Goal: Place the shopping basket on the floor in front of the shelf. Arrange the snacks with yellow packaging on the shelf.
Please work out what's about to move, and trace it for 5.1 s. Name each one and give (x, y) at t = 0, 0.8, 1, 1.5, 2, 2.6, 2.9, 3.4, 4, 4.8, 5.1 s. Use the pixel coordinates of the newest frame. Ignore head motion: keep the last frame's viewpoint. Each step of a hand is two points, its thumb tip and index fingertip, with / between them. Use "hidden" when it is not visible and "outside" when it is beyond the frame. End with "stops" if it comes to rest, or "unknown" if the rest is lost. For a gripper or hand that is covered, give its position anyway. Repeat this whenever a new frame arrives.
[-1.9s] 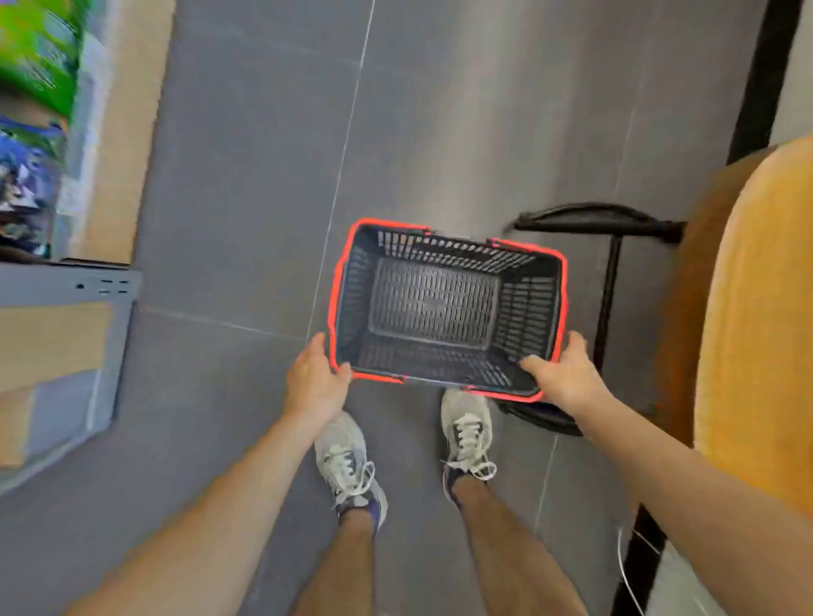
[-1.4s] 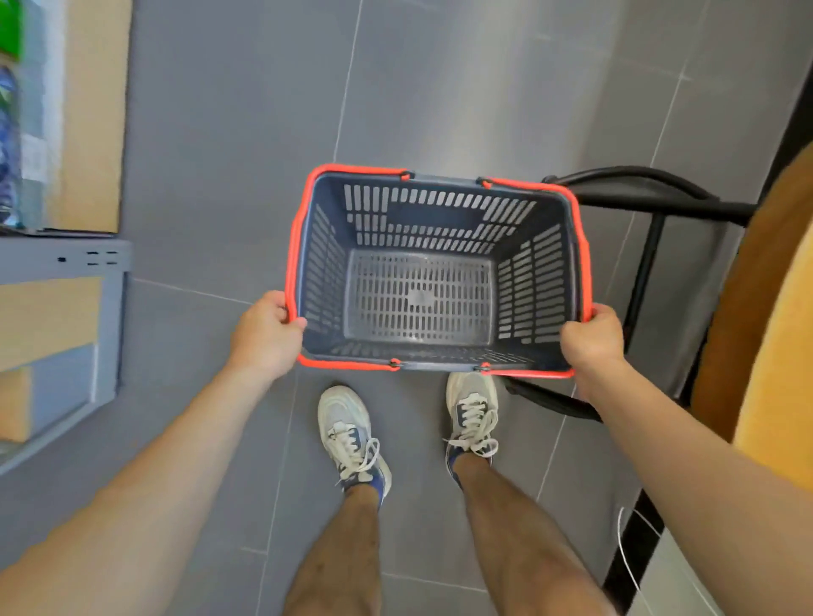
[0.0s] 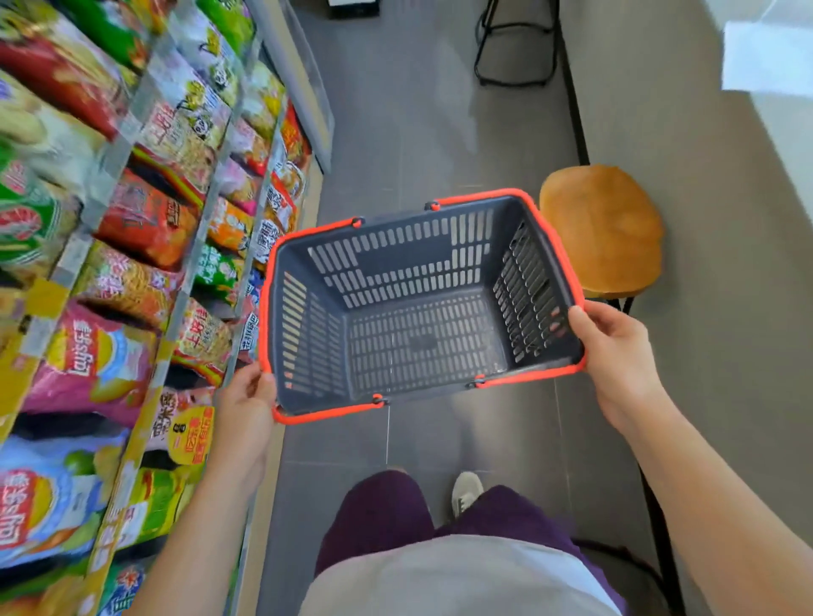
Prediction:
black shopping basket with red handles: (419, 311) (395, 70) (394, 36) (350, 8) (320, 10) (333, 83) (351, 143) (340, 185) (335, 165) (335, 165) hidden
left hand: (267, 371)/(279, 362) (293, 124)/(298, 120) (303, 91)/(307, 88) (298, 81)/(301, 65) (312, 82)/(311, 71) (359, 128)/(358, 137) (375, 176)/(375, 182) (359, 219)/(357, 225) (322, 140)/(316, 127) outside outside
right hand: (573, 307)/(555, 307) (500, 47)/(494, 46) (490, 15)/(481, 13) outside outside (340, 31)/(343, 36) (360, 98)/(361, 101) (356, 147)/(356, 153) (331, 84)/(327, 87) outside outside

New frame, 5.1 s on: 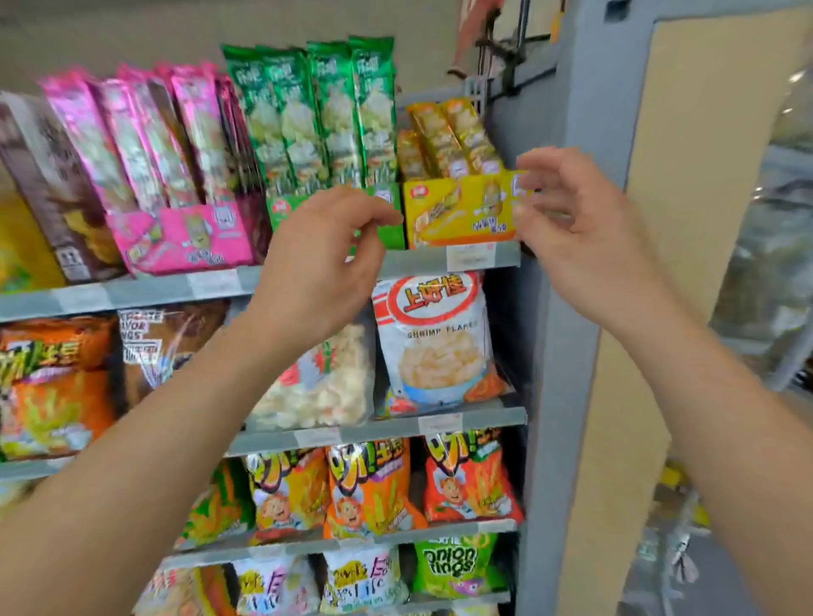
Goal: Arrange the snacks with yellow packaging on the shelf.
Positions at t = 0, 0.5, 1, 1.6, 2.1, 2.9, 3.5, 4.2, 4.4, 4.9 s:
long yellow snack pack: (471, 137) (466, 114) (454, 130) outside (513, 121) (535, 203) (536, 180) (512, 141) (521, 159) (534, 164)
left hand: (365, 226)/(391, 217) (452, 185)/(447, 185) (465, 180)/(459, 176) (461, 164)/(451, 183) (475, 96)/(500, 90) (526, 27)/(535, 52) (540, 68)/(521, 82) (520, 109)/(506, 128) (533, 140)/(522, 146) (554, 204)/(557, 217)
right hand: (516, 206)/(510, 163) (469, 128)/(490, 91) (477, 153)/(486, 156) (469, 24)/outside (513, 178)/(501, 140) (563, 235)/(514, 217) (559, 226)/(531, 202) (547, 259)/(535, 227) (551, 262)/(540, 237) (525, 275)/(572, 250)

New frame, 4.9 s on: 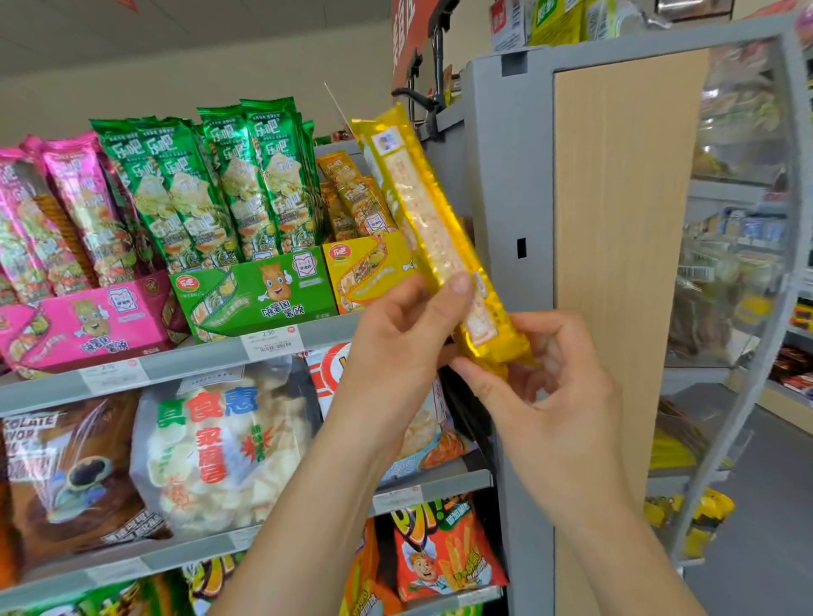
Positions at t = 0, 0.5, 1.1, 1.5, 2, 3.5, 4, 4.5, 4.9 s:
long yellow snack pack: (436, 241) (391, 252) (395, 303) (448, 291) (403, 228) (294, 56) (281, 13) (398, 126) (407, 171)
long yellow snack pack: (361, 197) (361, 197) (361, 197) (361, 197) hidden (391, 212) (380, 143) (396, 244) (387, 249)
left hand: (467, 280)/(479, 286) (421, 280)/(434, 270) (390, 221)/(404, 242) (492, 322)/(468, 300) (384, 125)/(365, 102) (338, 115)/(291, 68) (329, 63)/outside (404, 100)/(383, 95) (413, 158)/(402, 149)
right hand: (446, 361)/(495, 329) (476, 361)/(473, 312) (439, 397)/(434, 347) (494, 345)/(464, 331) (418, 313)/(414, 268) (401, 205)/(409, 209) (375, 124)/(383, 110) (387, 269)/(401, 230) (381, 275)/(399, 261)

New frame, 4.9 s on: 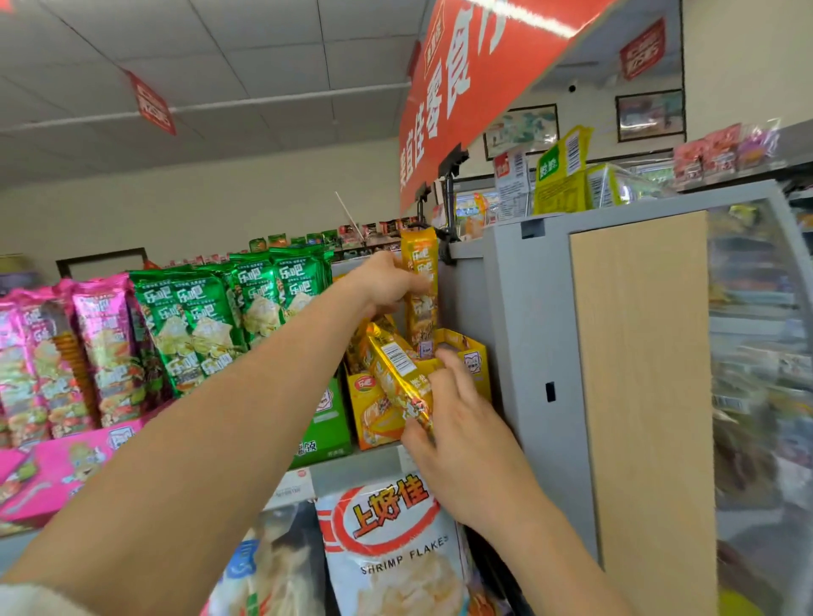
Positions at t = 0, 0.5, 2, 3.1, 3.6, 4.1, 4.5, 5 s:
long yellow snack pack: (422, 295) (428, 299) (406, 299) stops
long yellow snack pack: (409, 387) (398, 405) (451, 559) outside outside (160, 588) (116, 580) (168, 547)
left hand: (428, 284)/(418, 276) (433, 286)/(410, 289) (384, 391)/(427, 408) (234, 539)/(262, 513) (134, 584)/(159, 562) outside/(218, 587) (141, 615)/(180, 570) outside
right hand: (402, 413)/(421, 398) (395, 425)/(408, 401) (456, 559)/(423, 532) outside outside outside outside outside

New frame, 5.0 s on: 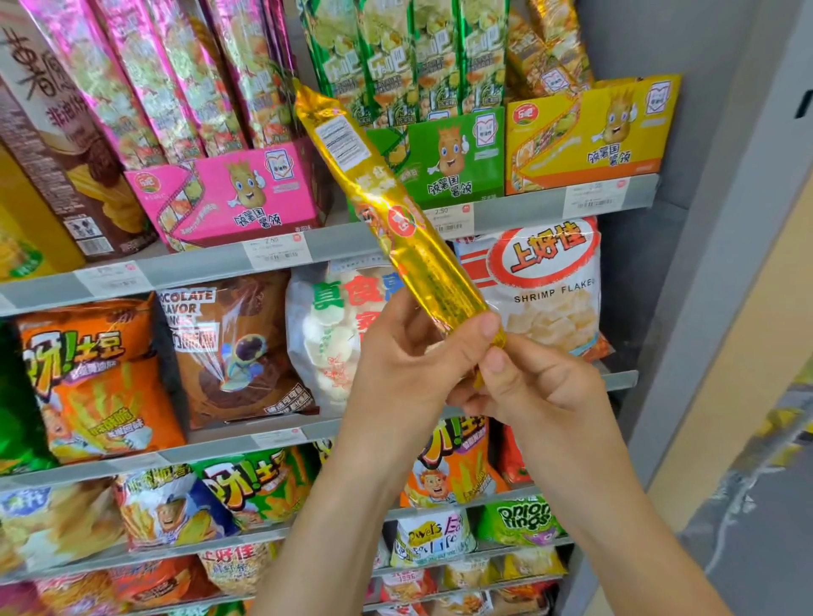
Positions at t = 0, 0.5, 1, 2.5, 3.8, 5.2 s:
long yellow snack pack: (400, 226) (554, 222) (551, 255) (599, 221) outside (579, 50)
left hand: (490, 320)/(476, 308) (502, 356)/(479, 308) (536, 411)/(482, 331) (600, 390)/(570, 339) outside (580, 32)/(571, 2)
right hand: (485, 352)/(447, 342) (469, 319)/(494, 274) (519, 272)/(501, 265) (579, 303)/(579, 258) (620, 144)/(650, 75) (586, 126)/(584, 118)

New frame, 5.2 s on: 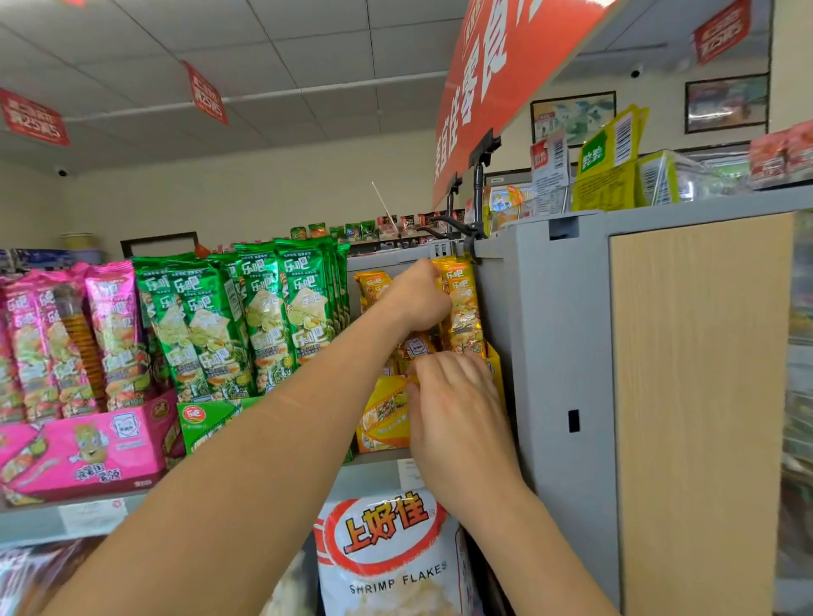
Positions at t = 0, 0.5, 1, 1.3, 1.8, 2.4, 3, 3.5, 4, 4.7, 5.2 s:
long yellow snack pack: (404, 333) (393, 299) (397, 286) (341, 419) (196, 545) outside outside outside outside outside (6, 613)
left hand: (439, 301)/(436, 276) (435, 327)/(412, 319) (449, 331)/(402, 217) (294, 332)/(303, 326) (166, 403)/(157, 410) (98, 499)/(53, 555) (29, 561)/(82, 571) (50, 602)/(93, 572) outside outside outside/(107, 583)
right hand: (421, 397)/(415, 391) (410, 425)/(422, 355) (408, 402)/(444, 315) (369, 562)/(380, 453) outside/(271, 571) outside/(105, 607) outside/(100, 612) outside/(162, 581) outside outside outside

